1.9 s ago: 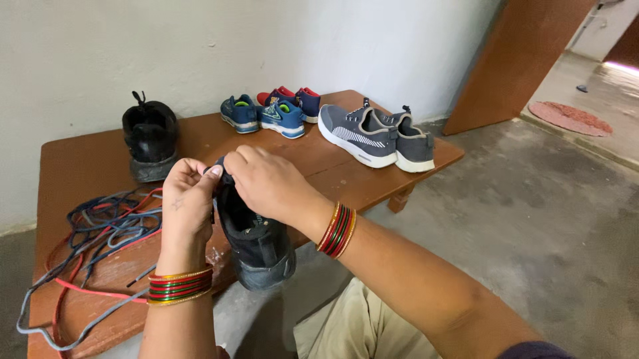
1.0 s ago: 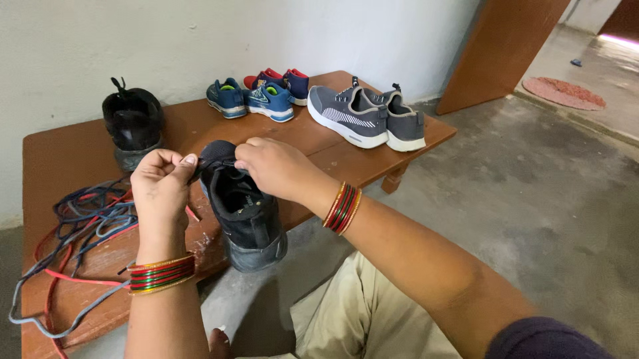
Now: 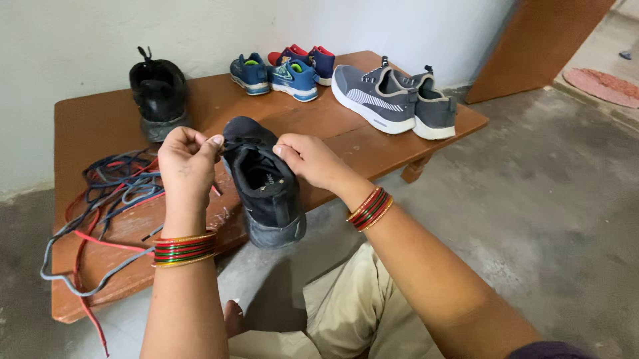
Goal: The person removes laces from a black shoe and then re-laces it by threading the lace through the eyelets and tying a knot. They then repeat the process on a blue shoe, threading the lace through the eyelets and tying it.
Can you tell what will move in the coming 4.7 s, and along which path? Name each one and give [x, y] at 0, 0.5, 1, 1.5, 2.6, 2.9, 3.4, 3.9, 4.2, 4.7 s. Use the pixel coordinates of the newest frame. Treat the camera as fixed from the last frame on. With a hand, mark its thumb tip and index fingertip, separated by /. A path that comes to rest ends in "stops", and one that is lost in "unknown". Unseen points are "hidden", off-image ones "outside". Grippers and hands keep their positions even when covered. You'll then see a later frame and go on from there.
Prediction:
black shoe: [263, 184] [264, 188] [262, 184] [261, 170] [260, 166] [256, 175] [258, 177] [290, 124] [265, 93] [230, 79]
black shoe: [160, 98] [160, 98] [160, 98] [160, 98] [160, 98] [160, 98] [160, 98] [160, 98] [160, 98] [169, 84]
left hand: [217, 135]/[207, 144] [250, 166]/[221, 156] [222, 170]/[212, 162] [237, 178]/[214, 163] [260, 226]/[245, 216] [252, 232]/[240, 224] [248, 226]/[239, 223] [251, 140]/[234, 131] [172, 124]/[158, 110] [185, 106]/[160, 83]
right hand: [277, 149]/[283, 154] [263, 164]/[270, 137] [278, 154]/[276, 148] [282, 162]/[284, 141] [279, 226]/[304, 155] [301, 206]/[301, 163] [294, 214]/[298, 173] [325, 119]/[319, 112] [296, 77]/[294, 78] [246, 61]/[253, 66]

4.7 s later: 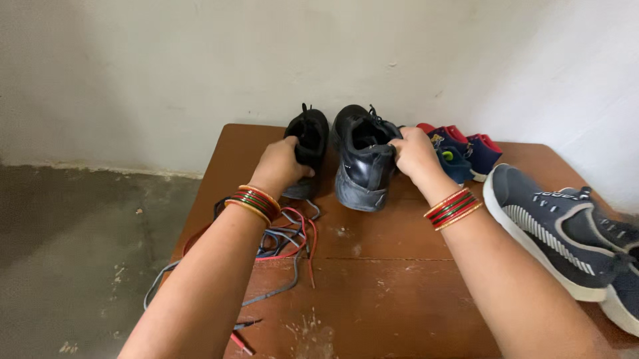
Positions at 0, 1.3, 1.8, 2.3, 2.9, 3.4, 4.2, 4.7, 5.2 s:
black shoe: [364, 157] [288, 146] [287, 121] [291, 125] [293, 122] [287, 148] [280, 151] stops
black shoe: [306, 150] [234, 125] [230, 114] [226, 113] [237, 114] [234, 136] [235, 149] stops
left hand: [311, 175]/[298, 146] [245, 164]/[230, 148] [242, 204]/[233, 178] [245, 209]/[227, 187] [244, 193]/[228, 167] [247, 163]/[236, 146] [241, 167]/[229, 152] [253, 164]/[213, 122] [250, 176]/[207, 148]
right hand: [389, 145]/[394, 150] [296, 135]/[302, 127] [301, 169]/[312, 136] [289, 184]/[312, 144] [286, 175]/[315, 139] [303, 143]/[300, 142] [272, 152]/[296, 120] [265, 166]/[302, 129] [346, 180]/[349, 177]

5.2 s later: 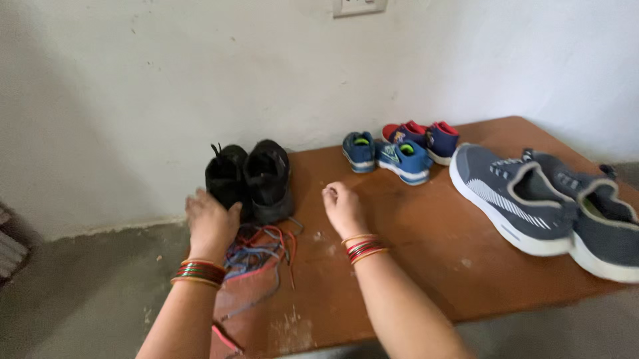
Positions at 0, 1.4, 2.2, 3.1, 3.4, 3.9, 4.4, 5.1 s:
small blue sneaker: [402, 161] [393, 212] [345, 259] [333, 255] stops
blue shoelace: hidden hidden hidden [234, 245] [250, 171] [254, 177] [325, 145] [385, 205]
tangle of red, grey and dark shoelaces: [252, 255] [252, 255] [252, 255] [219, 258] [231, 263] [226, 264] stops
left hand: [241, 204]/[200, 188] [366, 213]/[360, 195] [311, 277]/[313, 271] [194, 274]/[194, 270] [184, 278]/[185, 272] [236, 194]/[220, 170] [187, 177]/[194, 176] [199, 207]/[203, 210]
right hand: [325, 190]/[329, 187] [399, 235]/[414, 225] [340, 286]/[356, 257] [244, 240]/[248, 239] [262, 167]/[264, 173] [245, 171]/[249, 175] [472, 117]/[464, 120] [579, 194]/[583, 208]

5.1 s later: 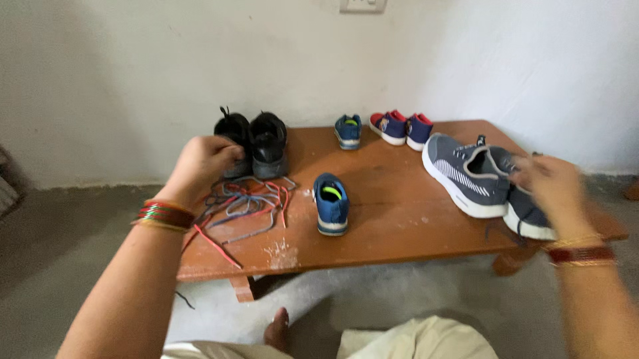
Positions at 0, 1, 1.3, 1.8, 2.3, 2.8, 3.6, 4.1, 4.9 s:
small blue sneaker: [330, 202] [330, 202] [330, 202] [338, 208] [329, 195] [314, 201] [297, 206] [292, 206] [293, 197]
blue shoelace: [379, 165] [258, 263] [372, 209] [406, 227] [412, 277] [369, 285] [311, 324] [301, 326] [307, 305]
left hand: [236, 151]/[237, 155] [280, 168]/[289, 175] [371, 230]/[370, 232] [333, 186]/[316, 186] [309, 189]/[305, 191] [294, 224]/[287, 200] [286, 221]/[268, 201] [282, 224]/[271, 210] [289, 225]/[276, 207]
right hand: [518, 169]/[521, 181] [388, 185]/[383, 201] [366, 172]/[355, 183] [396, 166]/[383, 174] [384, 186]/[373, 201] [342, 198]/[327, 195] [300, 218]/[301, 210] [291, 213]/[292, 212] [287, 207]/[286, 205]

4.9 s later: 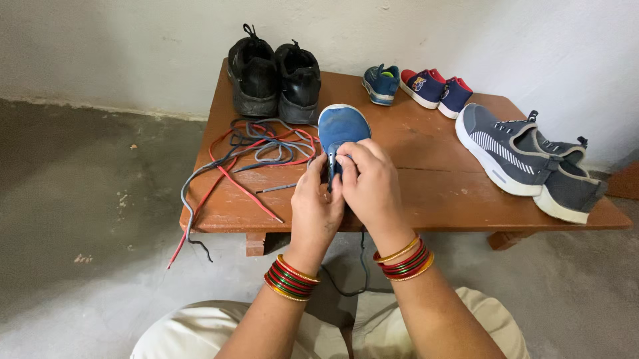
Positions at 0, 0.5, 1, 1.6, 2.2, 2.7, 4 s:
small blue sneaker: [342, 146] [345, 149] [346, 149] [342, 149] [344, 147] [336, 150] [349, 192]
blue shoelace: [361, 269] [361, 271] [357, 273] [357, 270] [353, 271] [345, 274] [330, 179]
left hand: [337, 177]/[324, 155] [326, 177]/[321, 155] [326, 176]/[323, 159] [329, 180]/[329, 164] [325, 179]/[325, 161] [332, 179]/[323, 161] [336, 184]/[323, 184]
right hand: [343, 155]/[342, 152] [345, 160]/[343, 157] [339, 165]/[340, 162] [340, 158]/[341, 157] [341, 163]/[340, 156] [337, 160]/[339, 153] [215, 29]/[210, 33]

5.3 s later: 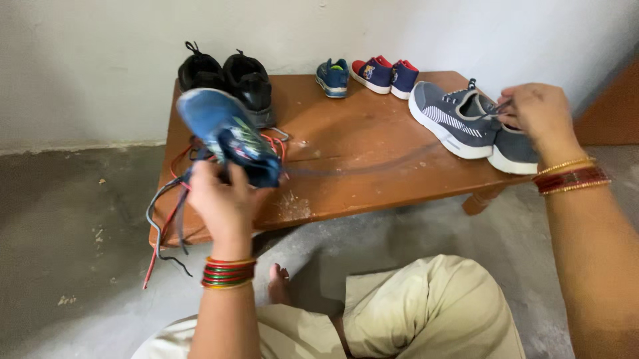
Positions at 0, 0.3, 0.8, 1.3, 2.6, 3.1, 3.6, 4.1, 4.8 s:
small blue sneaker: [230, 138] [263, 148] [252, 147] [249, 147] [250, 177] [270, 103] [349, 98] [302, 102] [309, 110]
blue shoelace: [364, 169] [351, 197] [360, 201] [314, 229] [321, 175] [351, 123] [402, 152] [360, 164] [359, 165]
left hand: [232, 164]/[222, 171] [261, 171]/[253, 178] [267, 171]/[255, 182] [275, 174]/[263, 183] [233, 173]/[213, 160] [256, 102]/[234, 88] [338, 89]/[327, 79] [290, 98]/[278, 90] [299, 105]/[284, 97]
right hand: [514, 89]/[498, 93] [409, 99]/[411, 62] [273, 160]/[281, 156] [278, 149]/[285, 149] [349, 176]/[358, 173] [489, 109]/[484, 114] [463, 83]/[460, 72] [383, 155]/[377, 147] [407, 127]/[408, 126]

